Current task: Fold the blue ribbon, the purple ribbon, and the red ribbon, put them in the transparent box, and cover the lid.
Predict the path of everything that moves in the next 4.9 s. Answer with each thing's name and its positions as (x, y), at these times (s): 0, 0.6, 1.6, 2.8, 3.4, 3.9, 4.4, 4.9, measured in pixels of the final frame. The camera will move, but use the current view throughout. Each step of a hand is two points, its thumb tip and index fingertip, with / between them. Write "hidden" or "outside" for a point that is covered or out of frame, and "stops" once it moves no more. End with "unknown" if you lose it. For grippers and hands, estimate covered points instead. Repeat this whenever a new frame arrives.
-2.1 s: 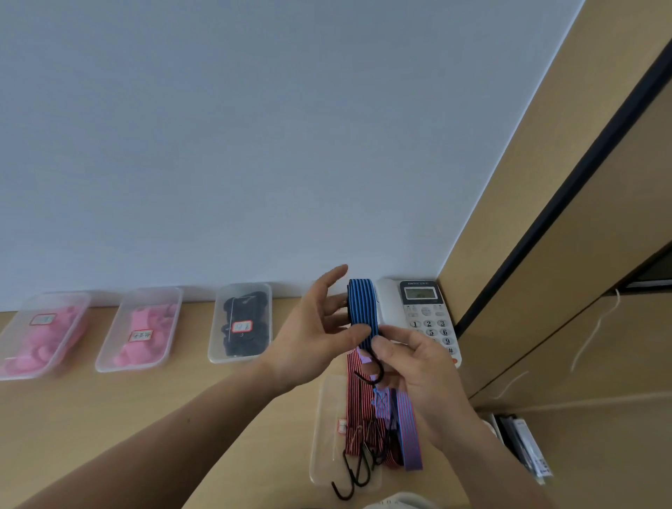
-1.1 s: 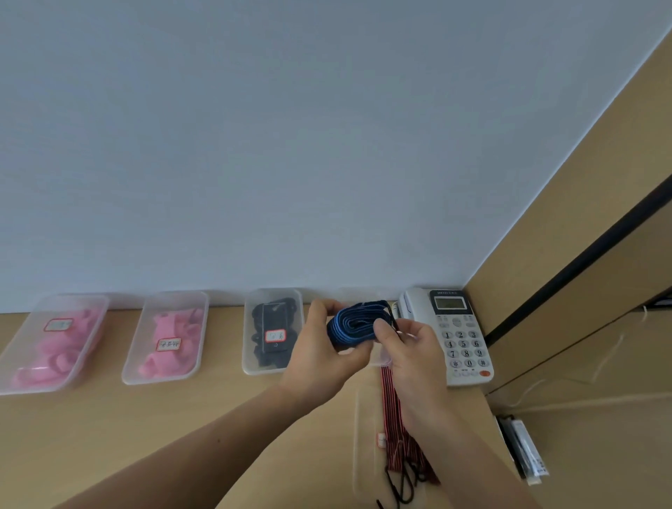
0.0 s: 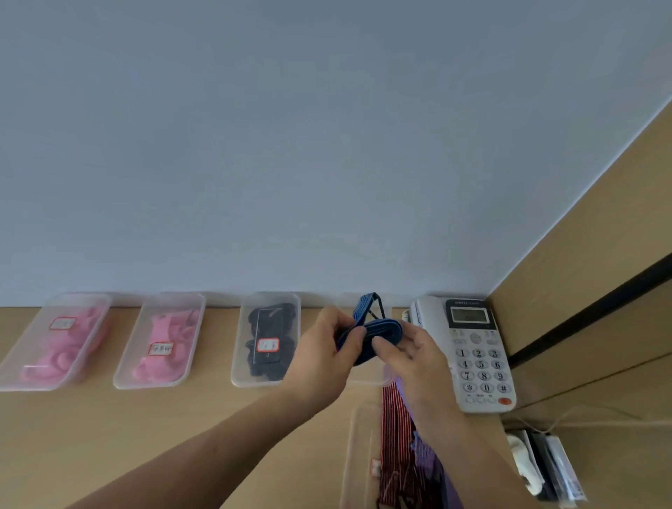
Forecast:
blue striped strap with hooks: (371, 333) (374, 332) (359, 330) (349, 320) (351, 330) (353, 336) (352, 328) (352, 328)
purple striped strap with hooks: (425, 453) (425, 453) (425, 453) (425, 453) (425, 453) (425, 453) (427, 422) (424, 407)
left hand: (358, 327)/(353, 329) (372, 352)/(367, 340) (357, 306)/(351, 323) (332, 324)/(331, 321) (343, 327)/(357, 308) (343, 325)/(358, 302) (385, 370)/(400, 359) (403, 410)/(416, 399)
right hand: (371, 340)/(381, 322) (370, 316)/(386, 317) (357, 342)/(360, 322) (340, 328)/(357, 325) (351, 344)/(355, 332) (355, 336)/(359, 318) (421, 398)/(426, 385) (414, 447)/(441, 447)

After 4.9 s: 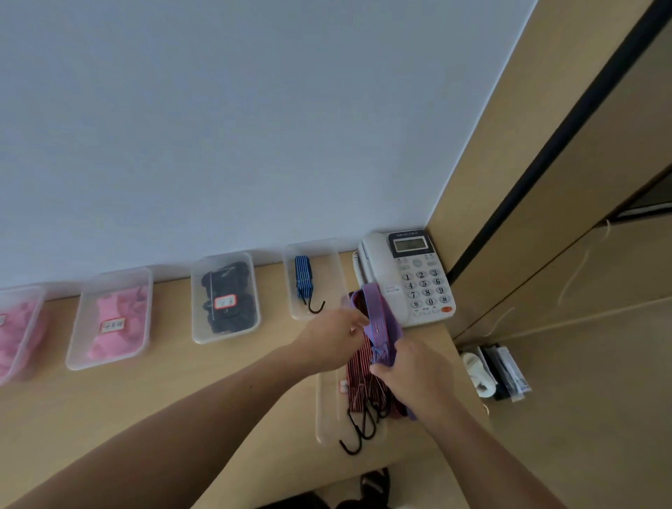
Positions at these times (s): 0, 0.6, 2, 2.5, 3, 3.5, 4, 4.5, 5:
purple striped strap with hooks: (380, 331) (386, 345) (393, 313) (391, 307) (391, 309) (402, 327) (389, 291) (391, 294) (403, 314)
left hand: (356, 327)/(368, 319) (357, 320)/(376, 298) (410, 253)/(416, 276) (396, 241)/(407, 255) (393, 254)/(394, 248) (404, 292)/(419, 255) (394, 269)/(402, 271) (394, 267)/(398, 259) (384, 280)/(408, 250)
right hand: (371, 358)/(395, 354) (386, 331)/(395, 341) (413, 265)/(416, 253) (400, 278)/(408, 300) (402, 275)/(399, 306) (416, 271)/(397, 291) (403, 285)/(398, 303) (407, 281)/(396, 318) (415, 270)/(398, 298)

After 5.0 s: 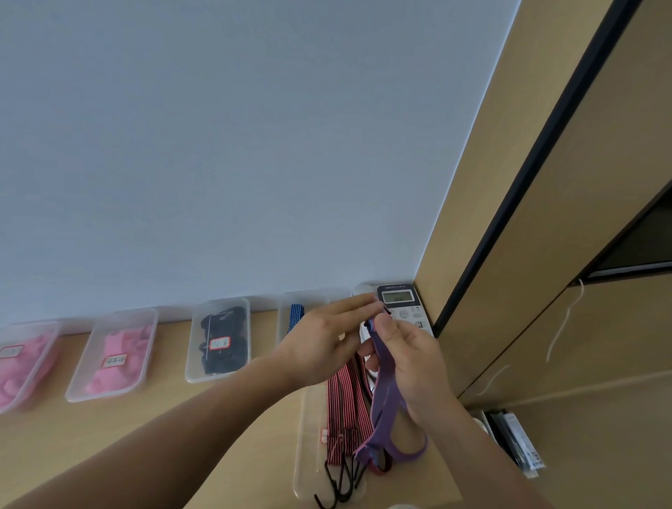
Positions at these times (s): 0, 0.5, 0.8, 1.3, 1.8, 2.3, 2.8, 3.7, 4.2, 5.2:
purple striped strap with hooks: (384, 362) (370, 314) (370, 313) (383, 345) (374, 315) (374, 315) (377, 352) (371, 343) (377, 339) (375, 332)
left hand: (356, 323)/(378, 297) (368, 310)/(377, 316) (364, 307)/(371, 302) (356, 320)/(381, 303) (369, 302)/(379, 320) (369, 311)/(376, 300) (351, 341)/(368, 311) (369, 337)/(367, 304) (351, 340)/(365, 300) (368, 334)/(369, 312)
right hand: (378, 313)/(366, 339) (369, 327)/(372, 345) (376, 323)/(374, 353) (382, 302)/(363, 333) (378, 316)/(368, 335) (384, 316)/(373, 350) (375, 334)/(366, 354) (387, 337)/(370, 372) (385, 338)/(373, 360) (388, 323)/(372, 360)

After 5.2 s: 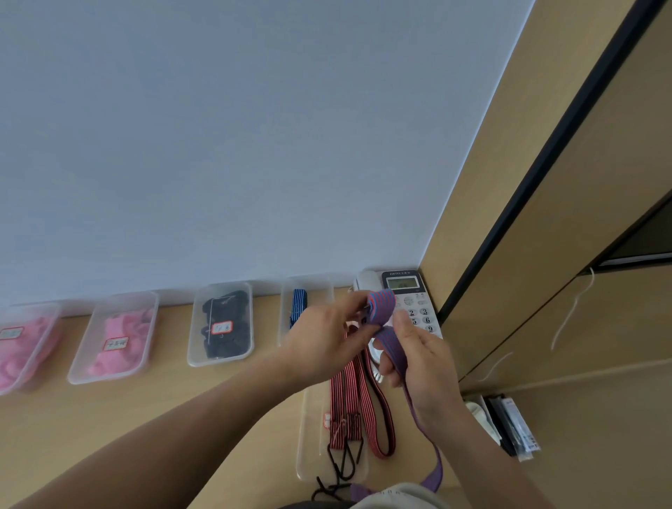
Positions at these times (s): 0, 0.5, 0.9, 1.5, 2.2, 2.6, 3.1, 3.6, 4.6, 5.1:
purple striped strap with hooks: (383, 320) (387, 329) (375, 308) (388, 340) (373, 316) (370, 309) (383, 349) (381, 313) (384, 322) (375, 329)
left hand: (376, 322)/(377, 300) (357, 323)/(381, 289) (378, 309)/(386, 317) (374, 329)/(380, 299) (378, 311)/(384, 320) (381, 317)/(372, 286) (367, 327)/(385, 305) (378, 311)/(382, 308) (362, 328)/(368, 271) (355, 297)/(369, 313)
right hand: (397, 311)/(380, 349) (395, 313)/(374, 345) (385, 328)/(375, 349) (399, 318)/(376, 351) (381, 334)/(370, 354) (395, 322)/(378, 364) (386, 314)/(370, 359) (387, 325)/(381, 355) (394, 309)/(373, 345) (391, 338)/(357, 357)

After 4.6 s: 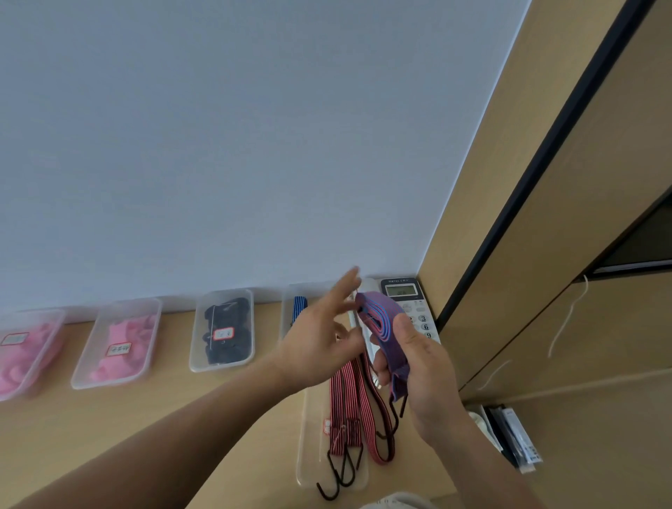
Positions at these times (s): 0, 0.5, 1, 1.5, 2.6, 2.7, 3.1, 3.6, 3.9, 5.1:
purple striped strap with hooks: (383, 325) (374, 333) (374, 335) (376, 323) (384, 322) (388, 333) (367, 319) (312, 310) (298, 314) (309, 294)
left hand: (362, 331)/(367, 276) (355, 301)/(369, 317) (354, 303)/(366, 316) (365, 305)/(373, 314) (370, 335)/(378, 293) (371, 335)/(383, 304) (362, 330)/(363, 316) (310, 321)/(307, 313) (299, 332)/(307, 323) (296, 335)/(296, 321)
right hand: (393, 312)/(373, 348) (390, 340)/(357, 359) (387, 384)/(357, 362) (379, 343)/(370, 359) (389, 328)/(364, 333) (392, 325)/(364, 331) (369, 319)/(362, 309) (314, 314)/(320, 295) (303, 322)/(313, 295) (321, 340)/(320, 317)

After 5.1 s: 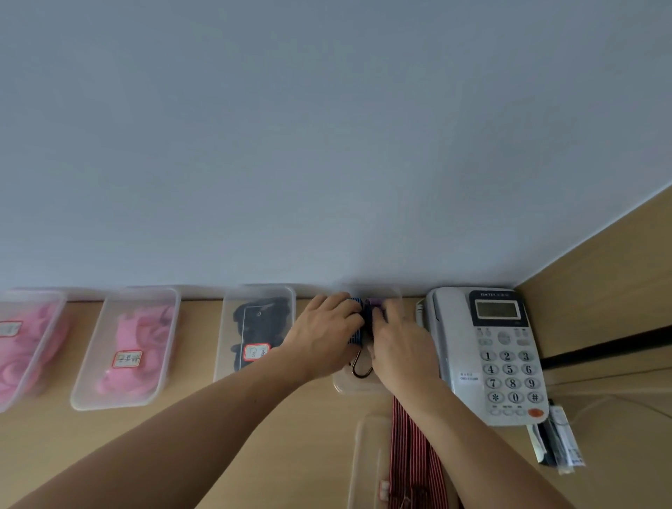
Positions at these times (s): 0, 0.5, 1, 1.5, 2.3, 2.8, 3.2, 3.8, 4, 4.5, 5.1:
purple striped strap with hooks: (374, 313) (375, 322) (396, 368) stops
red striped strap with hooks: (415, 462) (415, 462) (415, 462) (420, 436) (430, 444) outside (517, 506) outside (512, 504) (499, 468) (494, 453)
left hand: (348, 357)/(350, 336) (356, 356)/(359, 328) (388, 418)/(398, 409) (384, 472)/(391, 462) (416, 477)/(418, 466) outside/(577, 483) outside/(562, 505) outside outside (525, 441)/(529, 446) (519, 464)/(537, 457)
right hand: (380, 365)/(382, 334) (371, 355)/(382, 325) (421, 440)/(420, 426) (389, 500)/outside outside outside outside outside outside outside outside

